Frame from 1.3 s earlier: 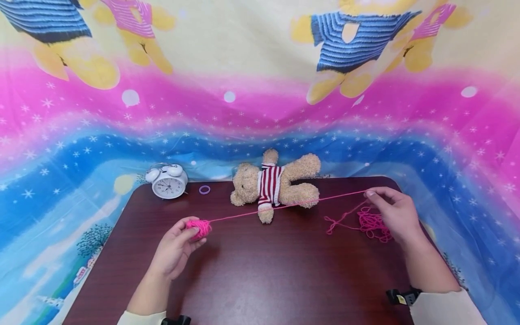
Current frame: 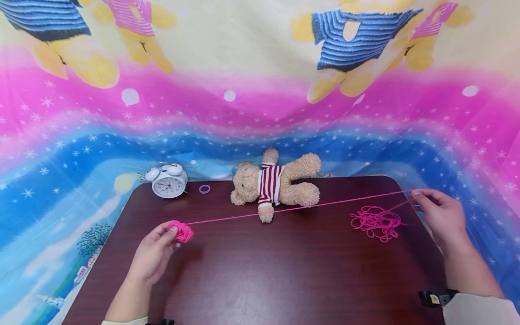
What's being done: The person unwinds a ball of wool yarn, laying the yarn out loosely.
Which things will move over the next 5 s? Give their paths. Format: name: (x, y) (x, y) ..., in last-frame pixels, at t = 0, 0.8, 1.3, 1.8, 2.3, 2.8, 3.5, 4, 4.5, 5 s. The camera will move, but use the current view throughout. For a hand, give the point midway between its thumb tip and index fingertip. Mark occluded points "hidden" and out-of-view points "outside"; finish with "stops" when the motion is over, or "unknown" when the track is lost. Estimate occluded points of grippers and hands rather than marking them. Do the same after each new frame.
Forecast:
ball of pink yarn: (181, 231) (161, 225) (129, 226) (133, 229) (149, 226) (160, 224) (172, 223) (184, 223) (193, 225) (200, 224)
left hand: (176, 225) (152, 221) unknown
right hand: (406, 192) (418, 198) (421, 200) (407, 206) (391, 208) (383, 207) (371, 204) (352, 205) (322, 211) (299, 215)

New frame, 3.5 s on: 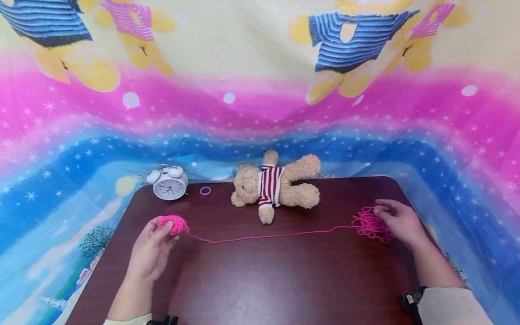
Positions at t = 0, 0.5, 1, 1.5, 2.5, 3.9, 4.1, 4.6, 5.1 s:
ball of pink yarn: (173, 225) (184, 225) (193, 226) (201, 225) (217, 218) (204, 220) (199, 221) (192, 223) (189, 224)
left hand: (167, 220) (177, 219) (186, 221) (195, 221) (213, 214) (199, 216) (195, 217) (189, 217) (184, 219)
right hand: (371, 205) (352, 205) (322, 212) (299, 215) (252, 228) (261, 228) (269, 225) (286, 222) (305, 219)

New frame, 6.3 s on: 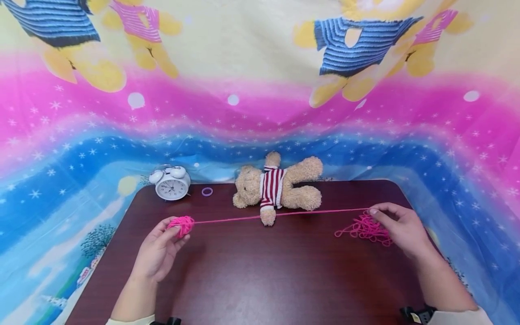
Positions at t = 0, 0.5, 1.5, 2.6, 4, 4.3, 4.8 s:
ball of pink yarn: (182, 226) (177, 228) (160, 230) (141, 234) (156, 228) (159, 227) (163, 225)
left hand: (178, 221) (174, 221) (157, 222) (134, 226) (150, 224) (154, 223) (157, 221)
right hand: (368, 211) (391, 207) (424, 203) (433, 204) (374, 212) (364, 212) (351, 210)

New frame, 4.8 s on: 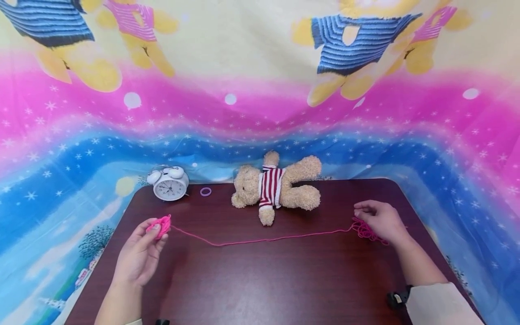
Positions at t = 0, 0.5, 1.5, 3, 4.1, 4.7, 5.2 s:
ball of pink yarn: (161, 226) (166, 226) (183, 224) (213, 225) (204, 230) (197, 230) (191, 229)
left hand: (155, 222) (161, 221) (179, 221) (210, 221) (199, 223) (192, 222) (186, 223)
right hand: (350, 209) (325, 218) (272, 229) (222, 232) (254, 212) (279, 204) (300, 200)

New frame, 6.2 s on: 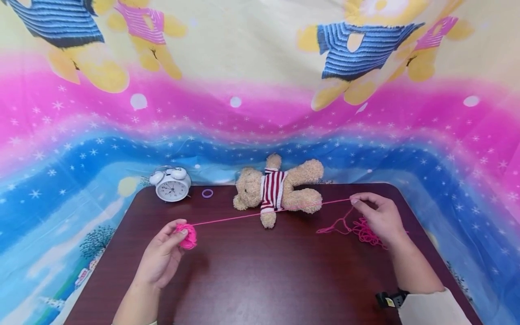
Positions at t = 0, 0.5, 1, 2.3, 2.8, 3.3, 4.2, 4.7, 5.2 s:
ball of pink yarn: (187, 236) (186, 231) (181, 232) (153, 238) (133, 240) (123, 239) (149, 238) (156, 235) (161, 233)
left hand: (183, 225) (182, 225) (177, 225) (148, 233) (127, 234) unknown
right hand: (348, 199) (369, 199) (388, 199) (427, 202) (429, 205) (424, 208) (373, 221) (359, 222) (350, 218)

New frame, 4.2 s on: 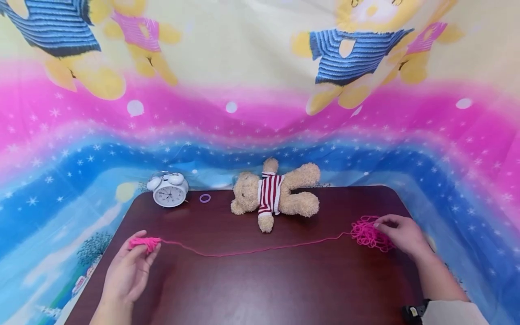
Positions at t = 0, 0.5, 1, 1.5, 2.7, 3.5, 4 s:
ball of pink yarn: (145, 243) (152, 240) (158, 238) (163, 236) (178, 234) (195, 232) (205, 231)
left hand: (143, 236) (151, 237) (156, 233) (161, 233) (175, 229) (191, 227) (202, 226)
right hand: (370, 223) (356, 225) (347, 220) (326, 218) (287, 224) (250, 230) (227, 233)

